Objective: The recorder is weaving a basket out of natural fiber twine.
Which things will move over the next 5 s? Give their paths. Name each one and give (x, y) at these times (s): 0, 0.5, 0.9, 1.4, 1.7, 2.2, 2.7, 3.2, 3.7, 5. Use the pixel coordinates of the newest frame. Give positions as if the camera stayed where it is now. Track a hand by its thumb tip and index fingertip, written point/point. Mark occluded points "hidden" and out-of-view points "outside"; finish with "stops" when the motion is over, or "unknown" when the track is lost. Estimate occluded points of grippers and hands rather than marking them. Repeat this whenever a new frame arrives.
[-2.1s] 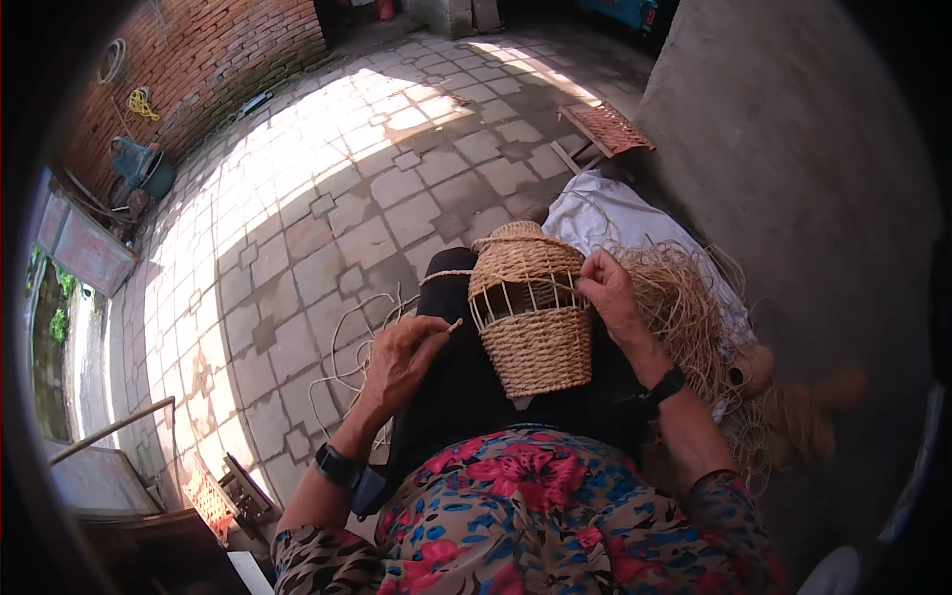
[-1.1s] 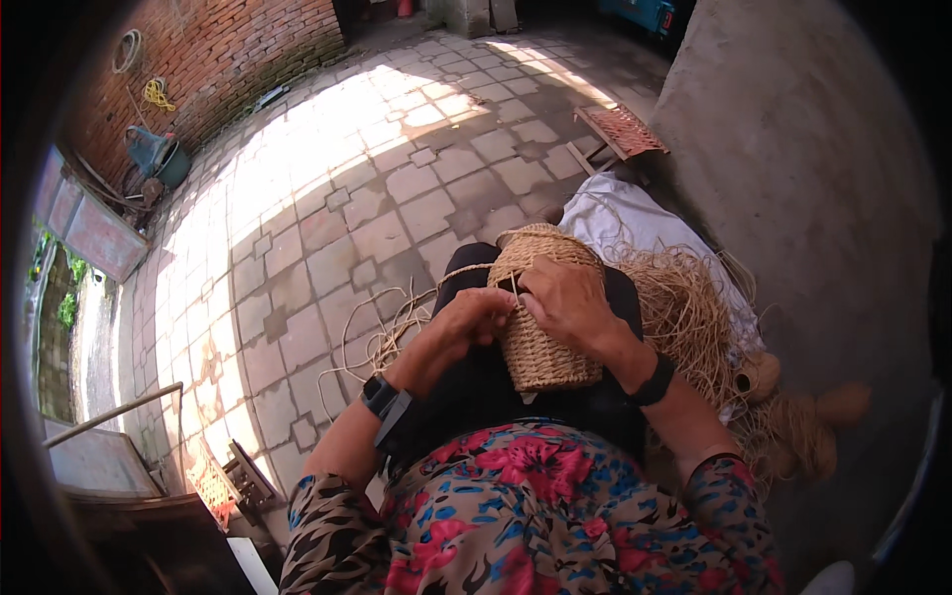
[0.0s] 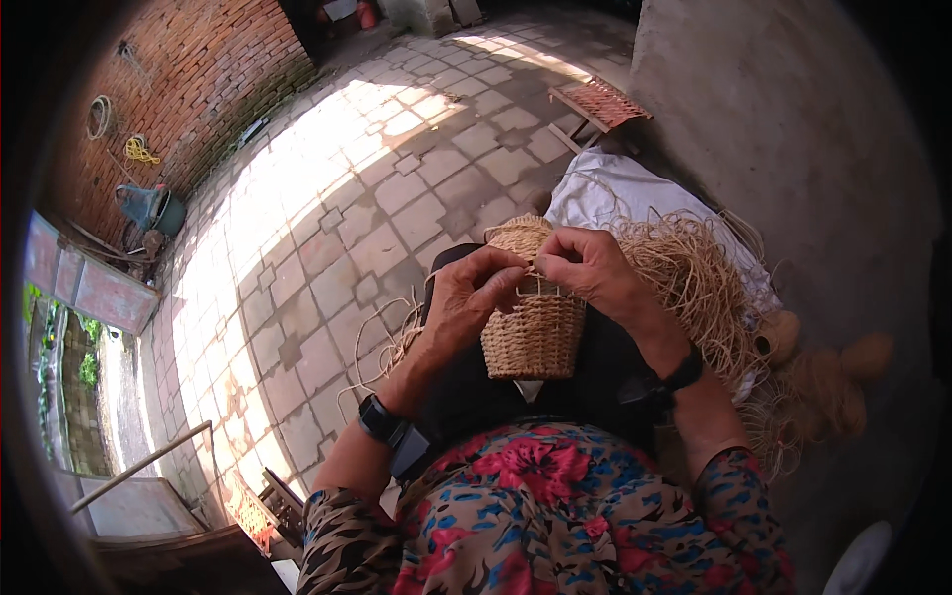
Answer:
twisted twine weaving strand: (530, 271) (515, 270) (515, 281) (545, 278) (543, 274) (547, 280) (525, 292) (547, 291) (550, 287) (525, 273)
left hand: (512, 266)/(517, 265) (501, 288)/(510, 279) (496, 268)/(500, 260) (534, 278)/(529, 276) (534, 290)/(538, 281) (540, 290)/(554, 267) (522, 301)/(526, 278) (538, 298)/(543, 284) (543, 297)/(541, 286) (525, 301)/(521, 297)
right hand: (540, 262)/(545, 268) (534, 281)/(532, 277) (541, 279)/(545, 279) (561, 278)/(551, 276) (560, 282)/(547, 268) (559, 290)/(551, 282) (538, 293)/(541, 286) (562, 285)/(566, 292) (556, 281)/(565, 294) (542, 304)/(546, 295)

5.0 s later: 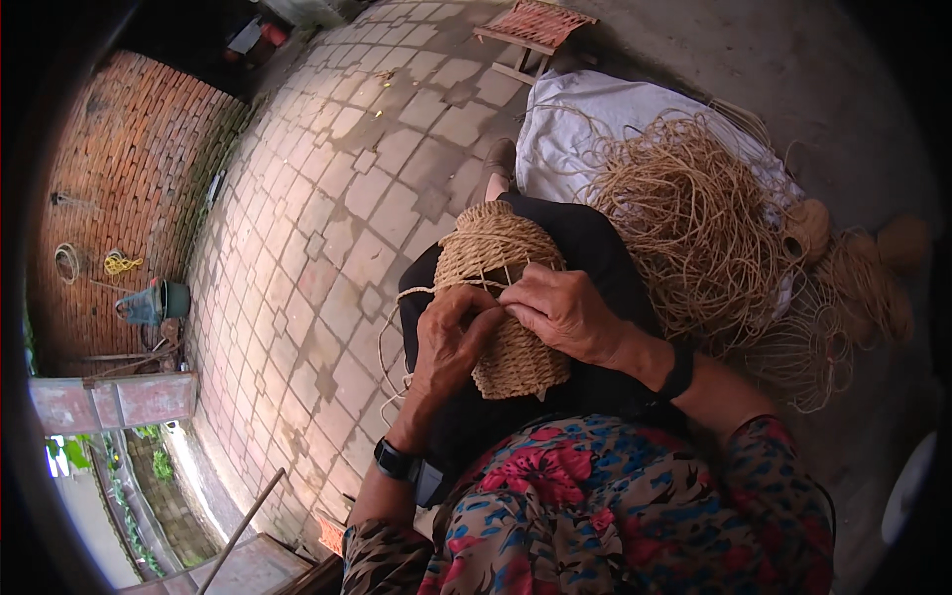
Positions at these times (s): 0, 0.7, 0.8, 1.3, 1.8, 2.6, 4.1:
twisted twine weaving strand: (483, 284) (483, 281) (483, 281) (404, 294) (519, 306) (519, 294) (506, 301)
left hand: (493, 315)/(489, 310) (490, 308)/(494, 300) (491, 308)/(496, 300) (500, 301)/(499, 294) (497, 306)/(501, 300) (511, 306)/(498, 306) (479, 316)/(475, 315)
right hand: (513, 313)/(513, 304) (528, 301)/(525, 290) (523, 299)/(522, 283) (522, 299)/(519, 286) (541, 302)/(551, 296) (548, 313)/(532, 296) (545, 299)/(533, 287)

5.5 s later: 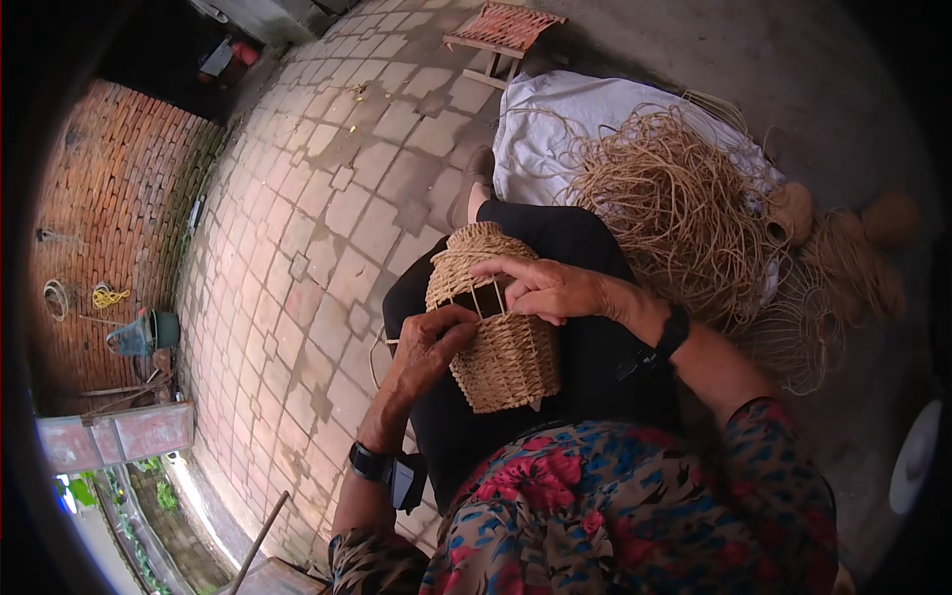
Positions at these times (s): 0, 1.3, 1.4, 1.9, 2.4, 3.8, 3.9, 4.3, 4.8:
twisted twine weaving strand: (486, 317) (486, 323) (487, 322) (478, 321) (452, 323) (450, 333) (444, 340) (438, 342) (478, 313)
left hand: (468, 327)/(473, 326) (459, 335)/(466, 336) (458, 335)/(466, 335) (461, 330)/(465, 329) (434, 325)/(430, 326) (436, 360)/(438, 356) (424, 363)/(435, 363) (422, 354)/(423, 348) (458, 316)/(450, 303)
right hand: (513, 311)/(475, 273) (538, 310)/(510, 284) (536, 306)/(510, 280) (497, 294)/(495, 284) (484, 313)/(477, 308) (543, 276)/(538, 273) (541, 278)/(537, 275) (535, 278)/(530, 274) (506, 297)/(501, 296)

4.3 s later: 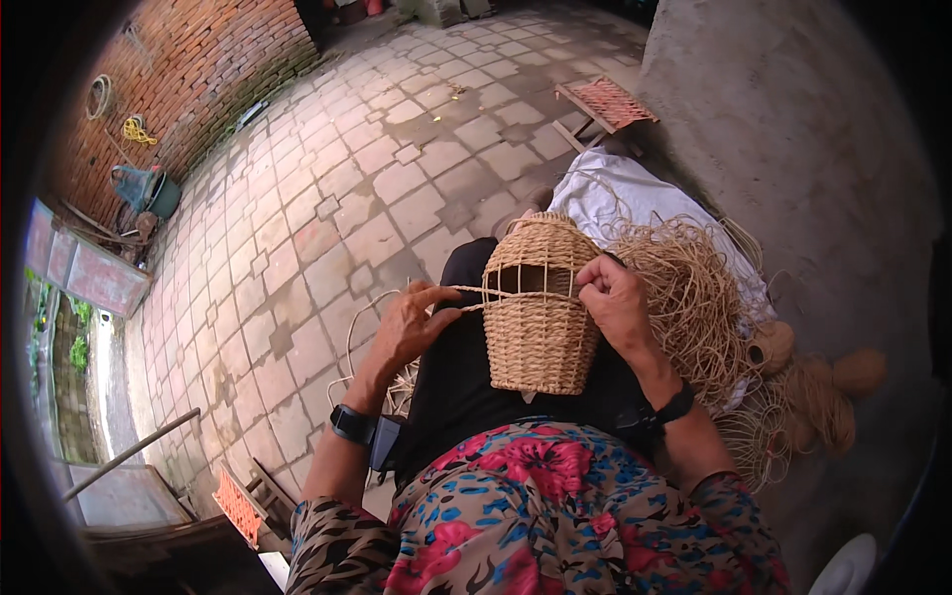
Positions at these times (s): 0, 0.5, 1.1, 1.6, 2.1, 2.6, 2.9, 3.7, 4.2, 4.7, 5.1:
twisted twine weaving strand: (479, 303) (531, 291) (542, 277) (534, 265) (540, 251) (497, 269) (496, 296) (474, 280) (517, 269) (522, 272) (463, 292)
left hand: (460, 308)/(457, 306) (517, 284)/(508, 275) (539, 283)/(532, 271) (539, 277)/(525, 257) (530, 267)/(523, 238) (463, 276)/(457, 268) (479, 270)/(479, 276) (444, 286)/(430, 273) (485, 278)/(481, 275) (496, 280)/(494, 274) (405, 288)/(409, 278)
right hand: (584, 286)/(582, 281) (559, 287)/(557, 285) (553, 281)/(552, 270) (548, 278)/(551, 262) (548, 264)/(555, 246) (553, 278)/(557, 260) (565, 281)/(567, 264) (570, 282)/(574, 265) (576, 280)/(581, 266) stops

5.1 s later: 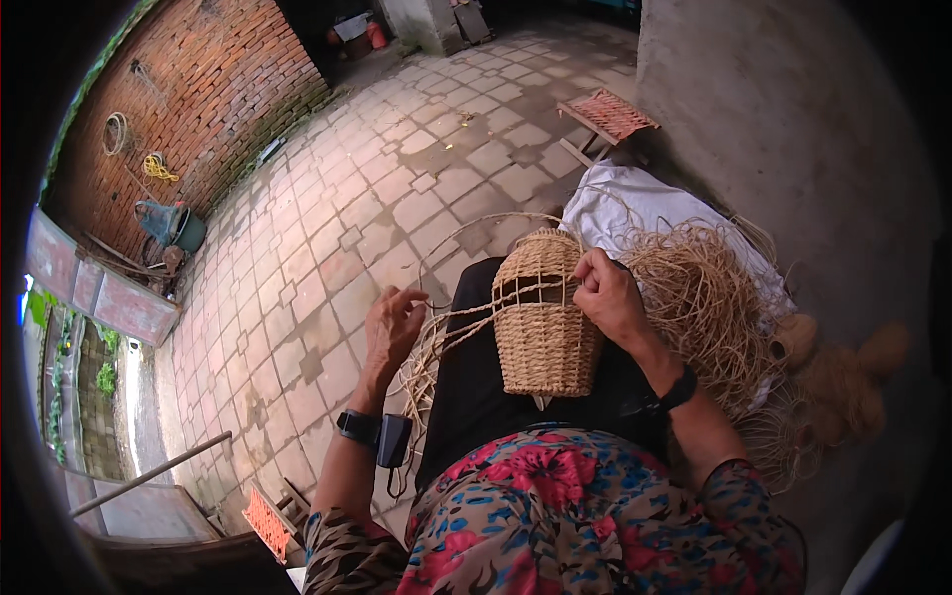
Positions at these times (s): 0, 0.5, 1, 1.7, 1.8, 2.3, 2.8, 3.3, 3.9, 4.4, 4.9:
twisted twine weaving strand: (473, 308) (439, 321) (521, 292) (470, 328) (492, 317) (482, 328) (512, 342) (541, 305) (536, 308) (521, 302) (524, 305)
left hand: (420, 308)/(423, 298) (317, 362)/(313, 361) (490, 302)/(492, 296) (410, 327)/(411, 321) (473, 325)/(472, 315) (484, 348)/(480, 342) (493, 331)/(502, 341) (519, 299)/(515, 302) (512, 302)/(501, 287) (490, 300)/(490, 297) (507, 302)/(506, 298)
right hand: (580, 291)/(584, 276) (579, 287)/(583, 273) (583, 291)/(585, 276) (539, 274)/(538, 259) (542, 274)/(543, 260) (604, 292)/(601, 286) (610, 302)/(613, 296) (609, 305)/(610, 298) (602, 306)/(605, 298) (589, 299)/(591, 293) (589, 297)/(589, 293)

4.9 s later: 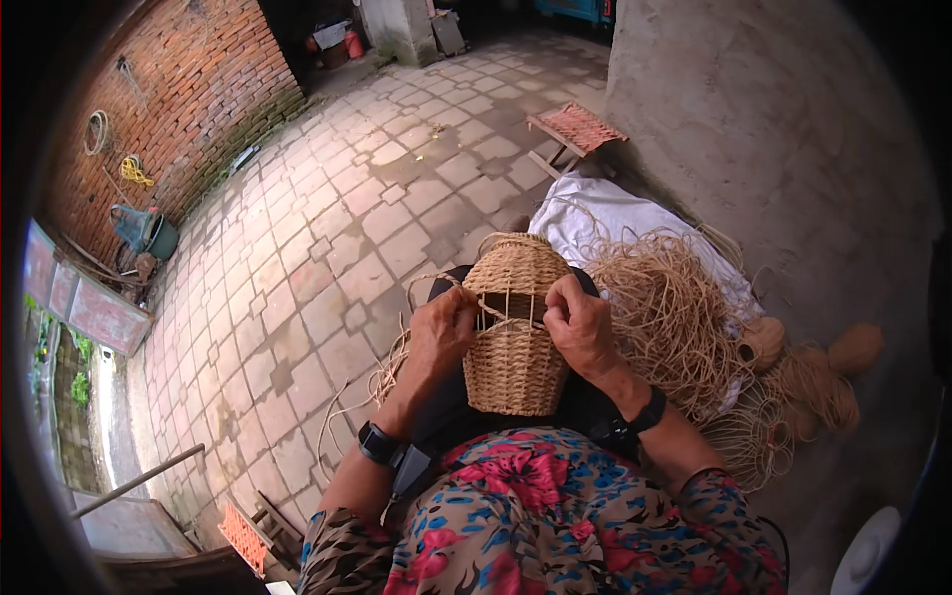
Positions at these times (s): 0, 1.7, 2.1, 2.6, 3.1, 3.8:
twisted twine weaving strand: (492, 312) (476, 303) stops
left hand: (475, 309)/(474, 306) (465, 323)/(462, 298) (442, 324)/(442, 317) (445, 308)/(449, 312) (472, 309)/(467, 294) (472, 308)/(469, 286)
right hand: (556, 303)/(555, 299) (532, 306)/(518, 301) (536, 312)/(523, 304) (539, 298)/(536, 295) (528, 314)/(519, 290) (539, 297)/(548, 294)

